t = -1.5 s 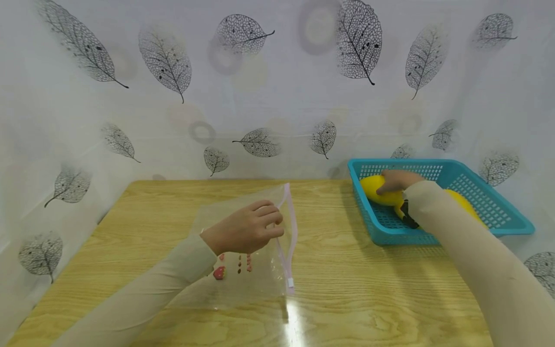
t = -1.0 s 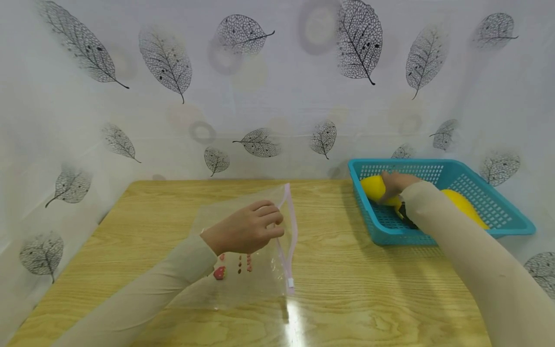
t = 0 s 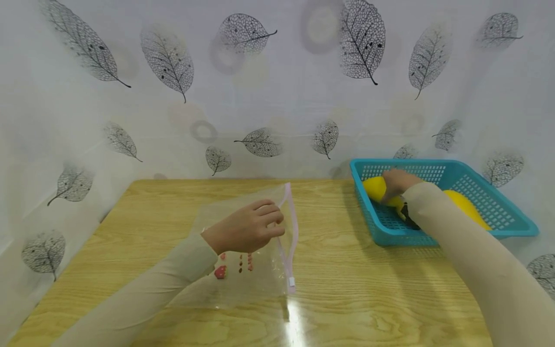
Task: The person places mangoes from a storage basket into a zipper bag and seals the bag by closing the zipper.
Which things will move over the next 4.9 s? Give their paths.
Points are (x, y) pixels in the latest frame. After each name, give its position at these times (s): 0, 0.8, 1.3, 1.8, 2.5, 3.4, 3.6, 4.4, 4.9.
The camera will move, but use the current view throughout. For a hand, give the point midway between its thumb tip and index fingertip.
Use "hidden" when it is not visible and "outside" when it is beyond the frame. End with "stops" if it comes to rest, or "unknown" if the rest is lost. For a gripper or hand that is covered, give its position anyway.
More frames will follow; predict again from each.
yellow mango: (382, 191) (385, 180) (388, 178) (392, 175) (385, 175) (373, 176) (365, 180) (335, 195) (321, 205)
right hand: (382, 194) (390, 184) (395, 179) (400, 177) (393, 178) (381, 180) (372, 182) (341, 197) (329, 204)

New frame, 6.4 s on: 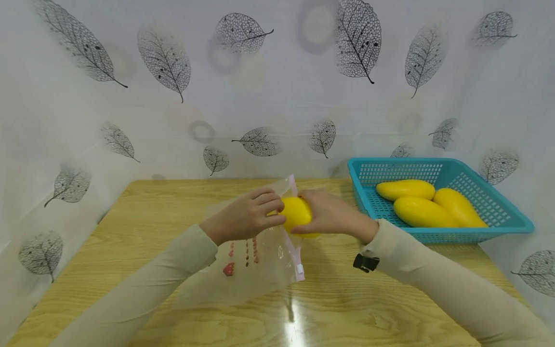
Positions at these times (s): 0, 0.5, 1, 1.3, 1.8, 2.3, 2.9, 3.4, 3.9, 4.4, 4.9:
clear zipper bag with pink zipper: (245, 249) (246, 248) (246, 247) (248, 247) (249, 251) (244, 250) (245, 250) (241, 248) (243, 242) (250, 229) (250, 230)
yellow mango: (294, 214) (292, 214) (285, 225) (282, 231) (277, 236) (259, 245) (250, 244) (249, 244) (248, 237) (259, 224) (259, 225)
left hand: (279, 218) (278, 217) (276, 211) (275, 210) (272, 208) (274, 209) (271, 209) (263, 204) (257, 200) (256, 203) (264, 212)
right hand: (294, 217) (288, 210) (287, 216) (286, 218) (301, 224) (291, 236) (300, 221) (300, 225) (295, 207) (298, 195) (297, 195)

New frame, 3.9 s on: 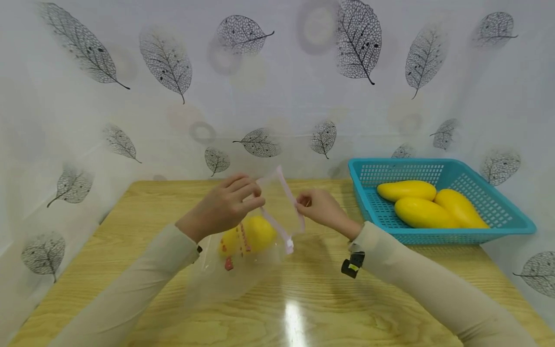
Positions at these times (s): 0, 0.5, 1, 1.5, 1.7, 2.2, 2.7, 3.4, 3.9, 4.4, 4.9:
clear zipper bag with pink zipper: (244, 242) (250, 229) (250, 230) (237, 225) (234, 222) (234, 234) (239, 240) stops
yellow mango: (248, 237) (260, 224) (260, 225) (237, 228) (224, 231) (221, 235) (226, 238) stops
left hand: (258, 201) (257, 203) (265, 212) (250, 190) (247, 182) (254, 195) (264, 205) (265, 207) (267, 208) (267, 213) (267, 215)
right hand: (296, 208) (298, 195) (297, 196) (288, 201) (285, 197) (286, 202) (290, 211) (298, 210) (311, 193) (332, 184) (362, 174)

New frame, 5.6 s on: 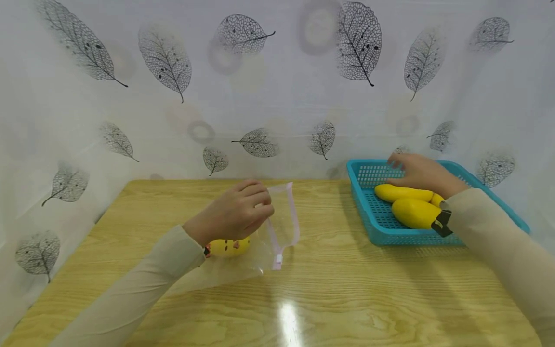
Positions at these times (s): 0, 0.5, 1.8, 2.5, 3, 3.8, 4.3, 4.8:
yellow mango: (422, 214) (422, 214) (422, 214) (412, 213) (395, 209) (382, 205) stops
right hand: (387, 175) (399, 186) (415, 205) (404, 202) (387, 197) (380, 191) (388, 205) (382, 201)

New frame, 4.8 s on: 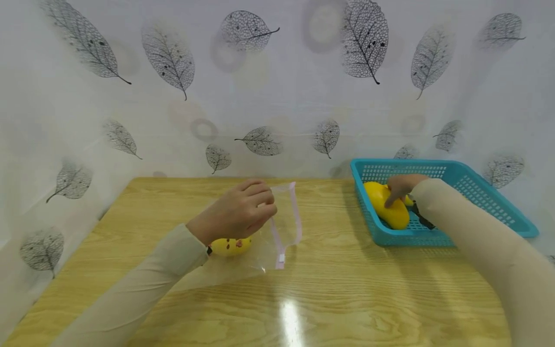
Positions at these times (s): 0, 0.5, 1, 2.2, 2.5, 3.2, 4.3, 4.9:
yellow mango: (387, 205) (386, 205) (386, 204) (387, 196) (386, 194) (383, 195) (385, 194) (390, 199)

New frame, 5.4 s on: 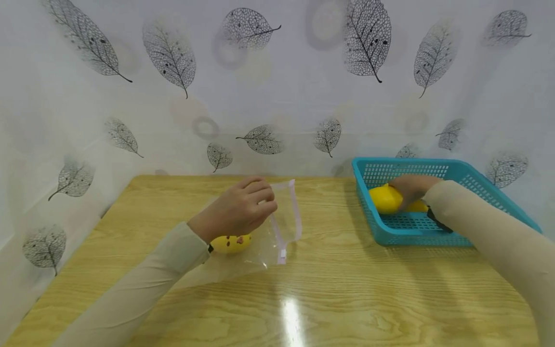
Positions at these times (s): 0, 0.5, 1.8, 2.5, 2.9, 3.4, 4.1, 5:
yellow mango: (393, 200) (393, 195) (399, 174) (394, 167) (385, 168) (372, 169) (349, 177) (325, 191)
right hand: (392, 202) (395, 198) (405, 176) (400, 171) (391, 171) (378, 171) (355, 179) (333, 192)

